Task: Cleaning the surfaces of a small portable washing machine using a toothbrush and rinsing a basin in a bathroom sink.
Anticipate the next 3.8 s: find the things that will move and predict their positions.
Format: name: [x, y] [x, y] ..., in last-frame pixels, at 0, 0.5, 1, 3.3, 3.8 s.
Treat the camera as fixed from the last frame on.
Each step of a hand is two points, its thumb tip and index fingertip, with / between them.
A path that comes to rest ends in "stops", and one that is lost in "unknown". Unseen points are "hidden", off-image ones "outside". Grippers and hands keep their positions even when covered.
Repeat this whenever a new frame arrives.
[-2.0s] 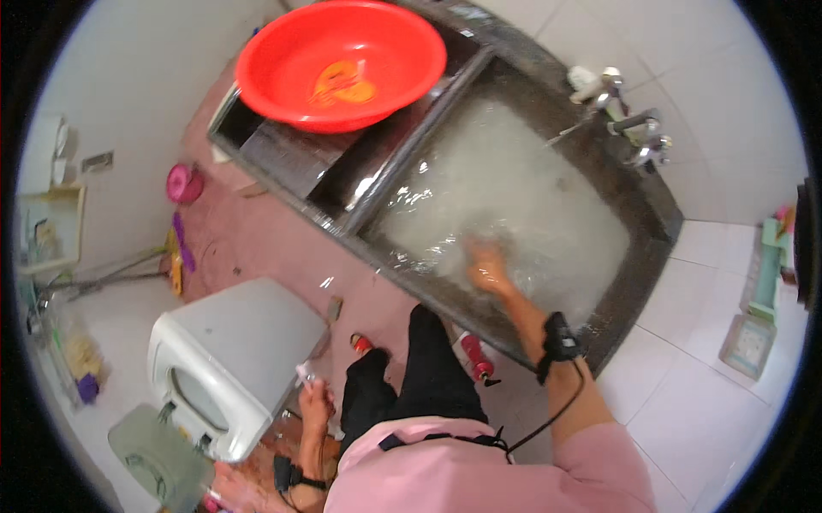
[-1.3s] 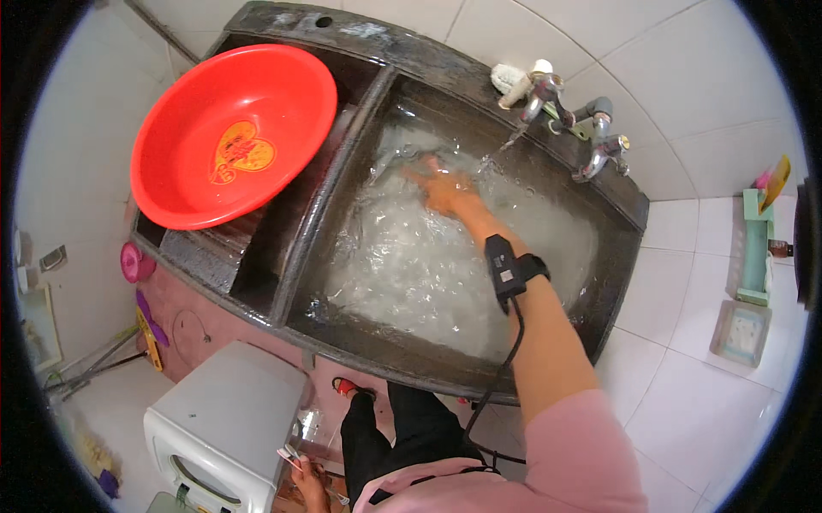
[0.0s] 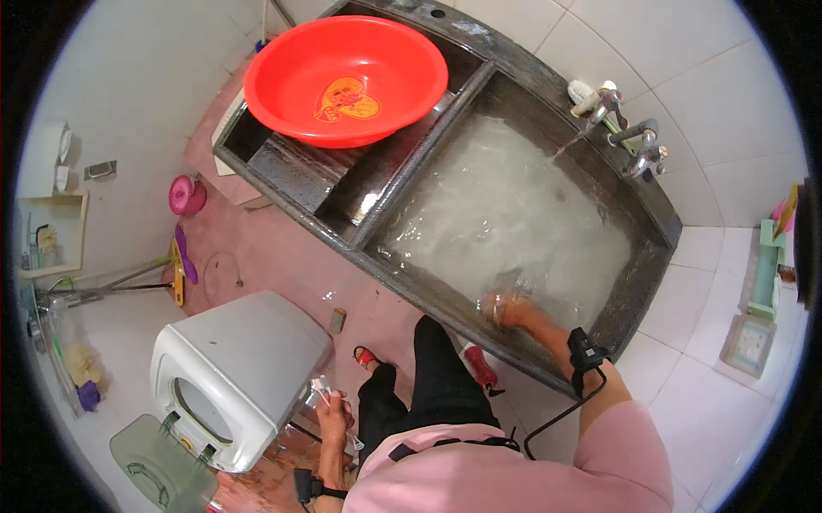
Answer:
pink toothbrush: [325, 398] [324, 401] [320, 395] [320, 389] [338, 384]
white toothbrush: [333, 401] [330, 403] [326, 398] [336, 399] [347, 394]
left hand: [333, 393]/[343, 399] [338, 397]/[346, 401] [331, 391]/[339, 397] [332, 387]/[342, 393] [346, 381]/[357, 384]
right hand: [489, 316]/[480, 301] [429, 272]/[408, 266] [453, 195]/[437, 184] [532, 234]/[533, 224] [509, 238]/[511, 228]

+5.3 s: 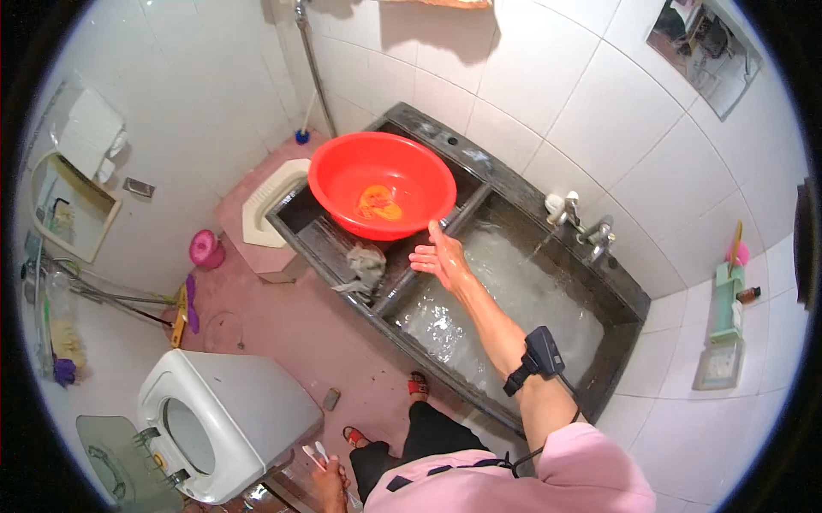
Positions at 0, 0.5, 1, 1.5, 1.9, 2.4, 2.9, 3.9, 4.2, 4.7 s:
red plastic basin: [381, 185] [361, 199] [483, 293] [502, 290] [502, 289] [490, 290] [508, 271] [521, 286] [521, 277] [516, 287]
pink toothbrush: [317, 463] [282, 403] [389, 329] [429, 322] [432, 322] [424, 325] [357, 359] [254, 477] [256, 477] [250, 483]
white toothbrush: [329, 464] [299, 412] [395, 335] [437, 338] [439, 340] [433, 342] [361, 364] [262, 478] [266, 479] [263, 487]
grey cleaning rag: [365, 268] [371, 278] [377, 288] stops
left hand: [330, 457]/[331, 461] [310, 393]/[309, 389] [417, 333]/[417, 328] [451, 330]/[447, 335] [453, 329]/[452, 331] [442, 332]/[443, 340] [370, 363]/[375, 367] [258, 467]/[264, 472] [263, 467]/[267, 472] [254, 471]/[257, 475]
right hand: [428, 224]/[426, 237] [424, 244]/[422, 236] [531, 344]/[530, 330] [572, 225]/[585, 216] [587, 205]/[580, 187] [527, 352]/[514, 358] [527, 321]/[521, 321] [520, 354]/[523, 330] [527, 332]/[525, 325] [521, 339]/[522, 332]

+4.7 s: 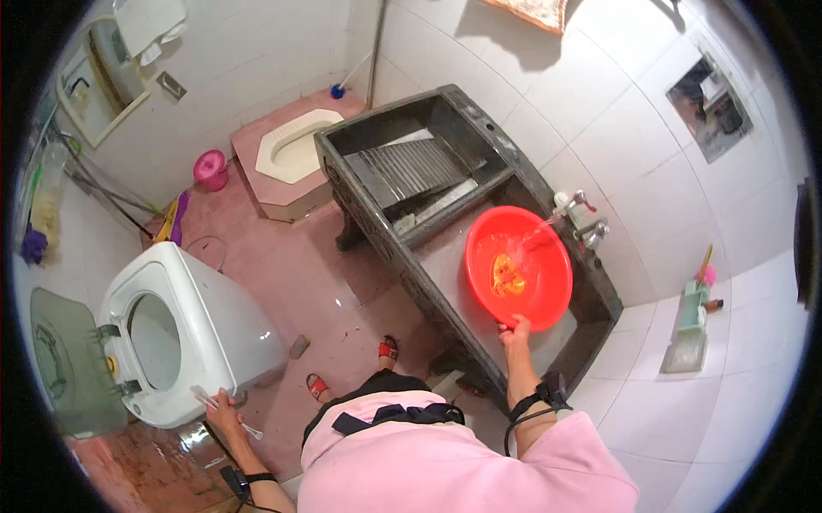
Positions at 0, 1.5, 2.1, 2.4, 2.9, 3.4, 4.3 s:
red plastic basin: [518, 268] [517, 268] [522, 275] [522, 275] [522, 275] [513, 304] [519, 270]
grey cleaning rag: [406, 224] [406, 224] [401, 237] [398, 243] [533, 140] [539, 171] [539, 171]
left hand: [219, 390]/[221, 395] [221, 390]/[221, 396] [224, 396]/[224, 402] [227, 394]/[227, 399] [223, 389]/[223, 394] [214, 390]/[215, 396] [235, 383]/[234, 388]
right hand: [515, 313]/[515, 309] [535, 315]/[539, 319] [413, 231]/[413, 229] [405, 234]/[403, 233] [561, 148]/[561, 145] [542, 345]/[544, 357] [508, 318]/[513, 309]

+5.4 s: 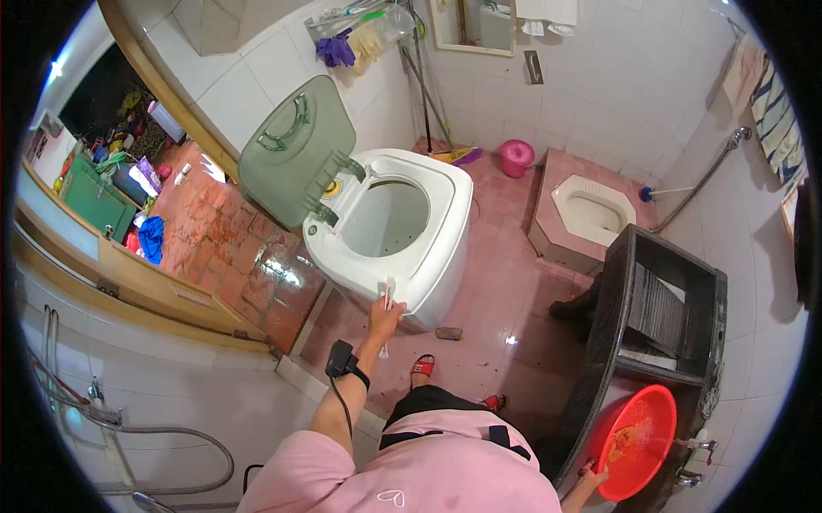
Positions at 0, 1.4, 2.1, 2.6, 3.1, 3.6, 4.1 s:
red plastic basin: [633, 441] [618, 442] [620, 437] [629, 439] [644, 425] [665, 400] [667, 396]
pink toothbrush: [387, 296] hidden [542, 329] [633, 393] [651, 377] [665, 360] [666, 345]
white toothbrush: [389, 308] hidden [535, 340] [620, 406] [638, 391] [654, 376] [662, 352]
left hand: [404, 305]/[398, 310] [400, 306]/[395, 311] [546, 349]/[539, 344] [635, 420]/[629, 411] [644, 406]/[642, 402] [661, 388]/[661, 384] [660, 379]/[663, 374]
right hand: [608, 462]/[605, 458] [589, 467]/[597, 463] [592, 467]/[595, 467] [596, 478]/[601, 474] [614, 464]/[618, 465] [639, 448]/[637, 444] [704, 454]/[704, 457]

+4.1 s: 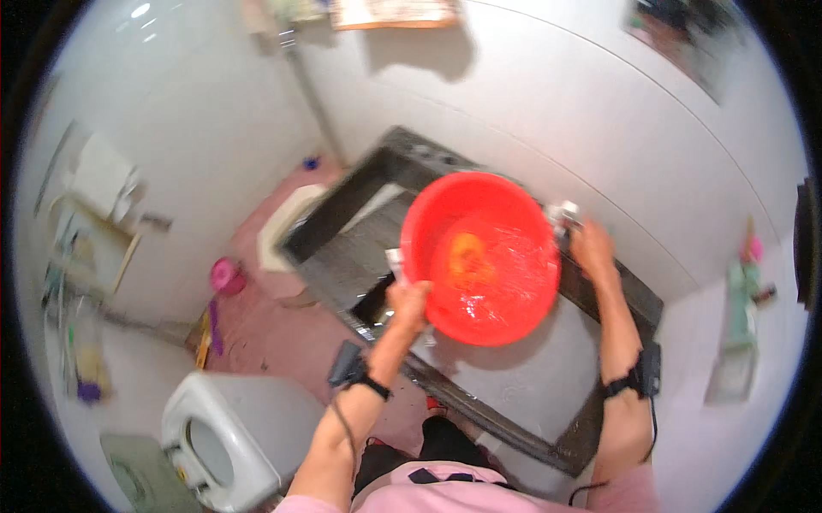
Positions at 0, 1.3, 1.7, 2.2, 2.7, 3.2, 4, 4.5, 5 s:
red plastic basin: [480, 258] [233, 395] [158, 428] [183, 393] [162, 379] [211, 352] [224, 362] [219, 413] [215, 424]
pink toothbrush: [397, 269] [235, 497] [190, 504] outside [233, 496] [251, 510] [282, 484] [279, 473] [281, 498]
white toothbrush: [402, 277] [244, 499] [191, 503] outside [234, 494] [253, 507] [281, 489] [279, 483] [282, 504]
left hand: [432, 288]/[432, 279] [230, 486]/[239, 482] [190, 504]/[190, 501] outside [231, 493]/[234, 488] [246, 504]/[249, 501] [282, 492]/[265, 484] [276, 480]/[259, 474] [284, 504]/[266, 503]
right hand: [579, 230]/[585, 227] [279, 383]/[271, 374] [158, 402]/[160, 393] [181, 371]/[185, 357] [163, 350]/[167, 339] [214, 324]/[220, 315] [220, 320]/[224, 317] [195, 364]/[197, 359] [182, 386]/[186, 376]

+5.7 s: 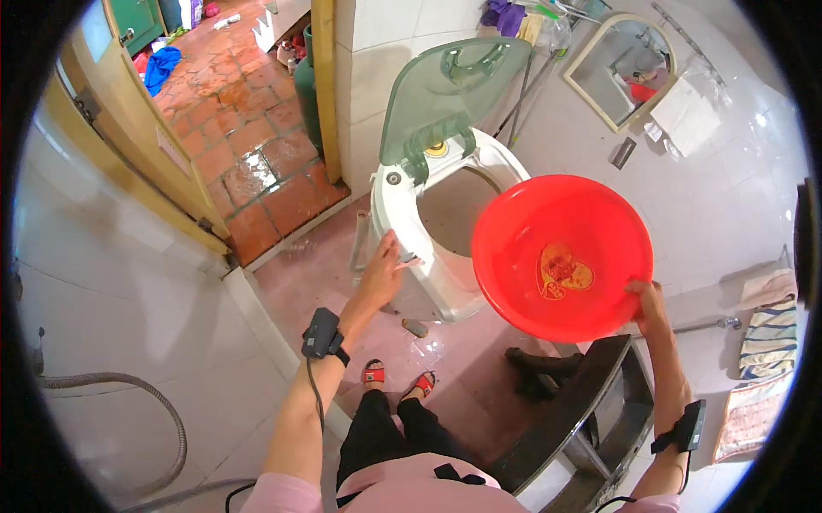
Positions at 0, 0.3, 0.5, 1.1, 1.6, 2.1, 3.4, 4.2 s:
red plastic basin: [561, 258] [522, 227] [525, 192] [557, 231] [582, 224] [637, 190] [630, 414] [630, 414]
pink toothbrush: [405, 265] [406, 249] [401, 256] [343, 287] [305, 323] [299, 307] [454, 288] [379, 64]
white toothbrush: [397, 263] [401, 245] [396, 252] [347, 289] [309, 328] [300, 314] [468, 303] [375, 165]
left hand: [395, 261]/[395, 239] [392, 249]/[396, 225] [395, 255]/[397, 232] [352, 288]/[353, 281] [317, 319]/[322, 315] [313, 313]/[315, 305] [464, 295]/[459, 275] [380, 72]/[367, 103]
right hand: [630, 284]/[625, 280] [604, 241]/[600, 242] [603, 214]/[600, 216] [634, 252]/[628, 253] [653, 239]/[650, 241] [704, 214]/[715, 212] [479, 320]/[480, 310] [375, 184]/[369, 180]

